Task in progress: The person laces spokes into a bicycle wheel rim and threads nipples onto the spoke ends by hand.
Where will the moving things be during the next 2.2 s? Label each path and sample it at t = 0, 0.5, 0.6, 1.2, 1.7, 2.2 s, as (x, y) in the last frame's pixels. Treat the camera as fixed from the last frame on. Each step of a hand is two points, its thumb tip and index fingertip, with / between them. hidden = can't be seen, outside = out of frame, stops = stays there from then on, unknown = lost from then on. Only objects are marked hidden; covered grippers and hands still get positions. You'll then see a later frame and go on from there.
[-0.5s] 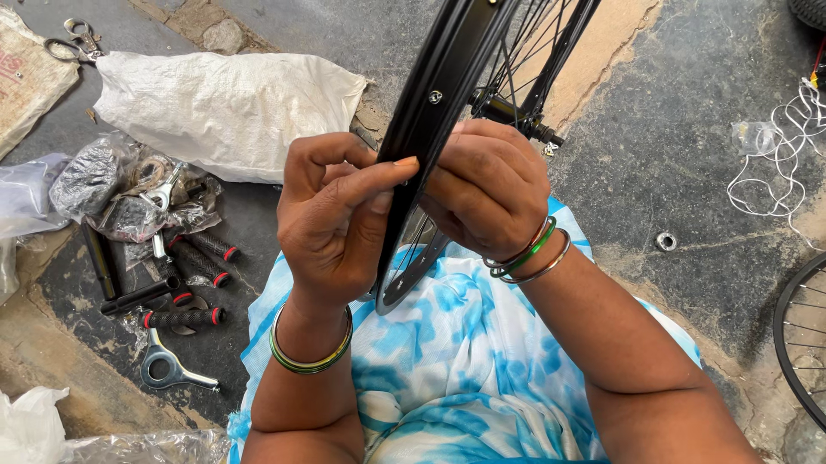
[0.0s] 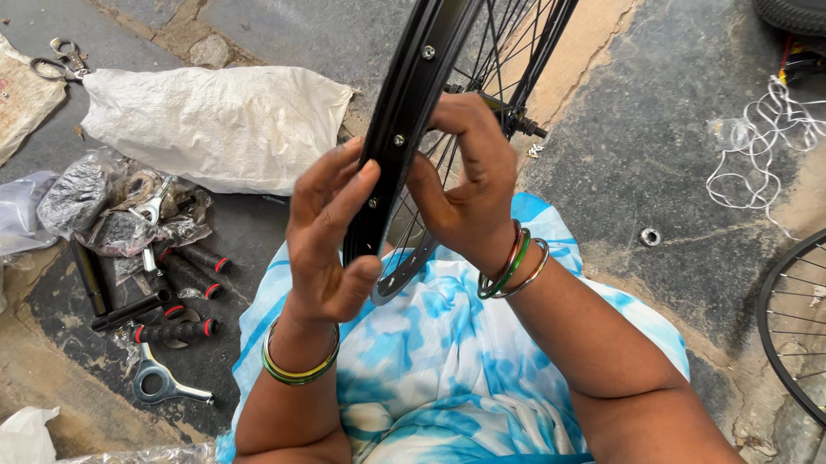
black spoked bicycle wheel: (452, 110) (455, 108) (455, 106) (452, 110) (431, 108) (431, 108)
thin black spoke: hidden hidden hidden (448, 198) (415, 137) (417, 131)
left hand: (379, 235)/(373, 168) (395, 231)/(331, 195) (393, 225)/(340, 187) (361, 121)/(313, 47) (391, 156)/(381, 134) (399, 161)/(384, 147)
right hand: (404, 147)/(420, 124) (385, 100)/(405, 83) (397, 95)/(411, 74) (438, 207)/(431, 181) (407, 179)/(425, 109) (437, 148)/(452, 134)

